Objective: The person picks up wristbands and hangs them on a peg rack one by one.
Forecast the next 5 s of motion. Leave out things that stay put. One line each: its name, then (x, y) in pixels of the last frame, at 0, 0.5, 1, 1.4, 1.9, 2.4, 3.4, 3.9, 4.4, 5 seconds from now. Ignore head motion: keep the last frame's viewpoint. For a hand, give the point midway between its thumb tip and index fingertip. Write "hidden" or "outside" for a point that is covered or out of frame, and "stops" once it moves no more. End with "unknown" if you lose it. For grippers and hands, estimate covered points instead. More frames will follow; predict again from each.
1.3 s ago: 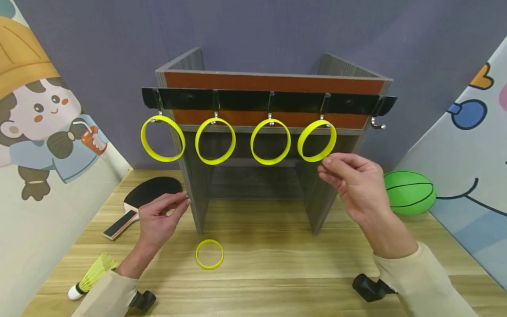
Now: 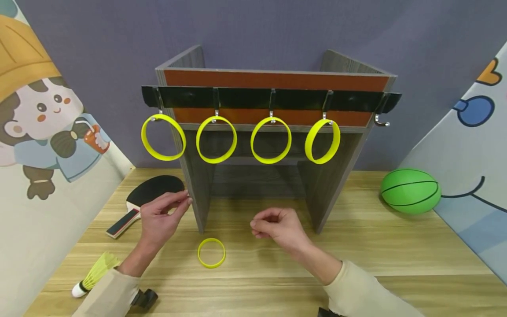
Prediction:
yellow silicone wristband: (212, 253) (212, 253) (212, 253) (212, 253) (210, 253) (211, 253) (210, 256) (217, 255) (226, 253) (243, 246)
right hand: (254, 226) (236, 244) (225, 256) (224, 258) (224, 255) (224, 254) (225, 253) (232, 253) (242, 250) (261, 246)

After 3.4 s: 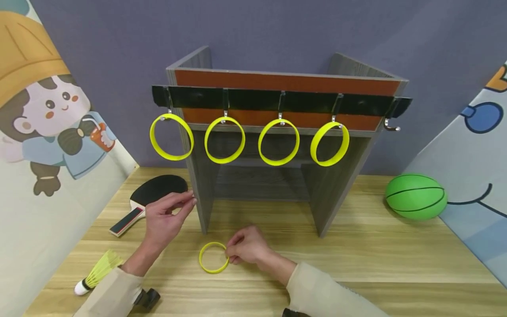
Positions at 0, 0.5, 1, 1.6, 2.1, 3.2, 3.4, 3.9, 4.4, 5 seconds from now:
yellow silicone wristband: (214, 257) (220, 256) (230, 254) (248, 249) (270, 238) (339, 204) (356, 194) (383, 171) (398, 157) (396, 144)
right hand: (228, 255) (235, 254) (245, 252) (265, 248) (288, 239) (361, 211) (375, 202) (404, 179) (418, 163) (417, 152)

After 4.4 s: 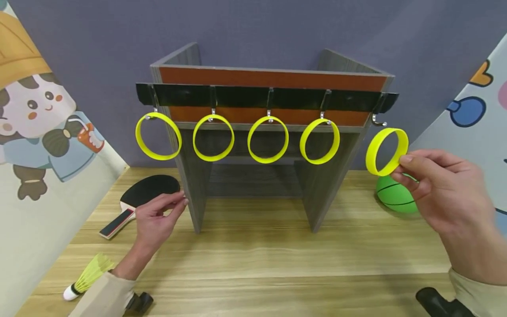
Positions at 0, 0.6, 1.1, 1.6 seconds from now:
yellow silicone wristband: (387, 151) (384, 139) (380, 142) (376, 142)
right hand: (406, 157) (404, 147) (400, 149) (396, 156)

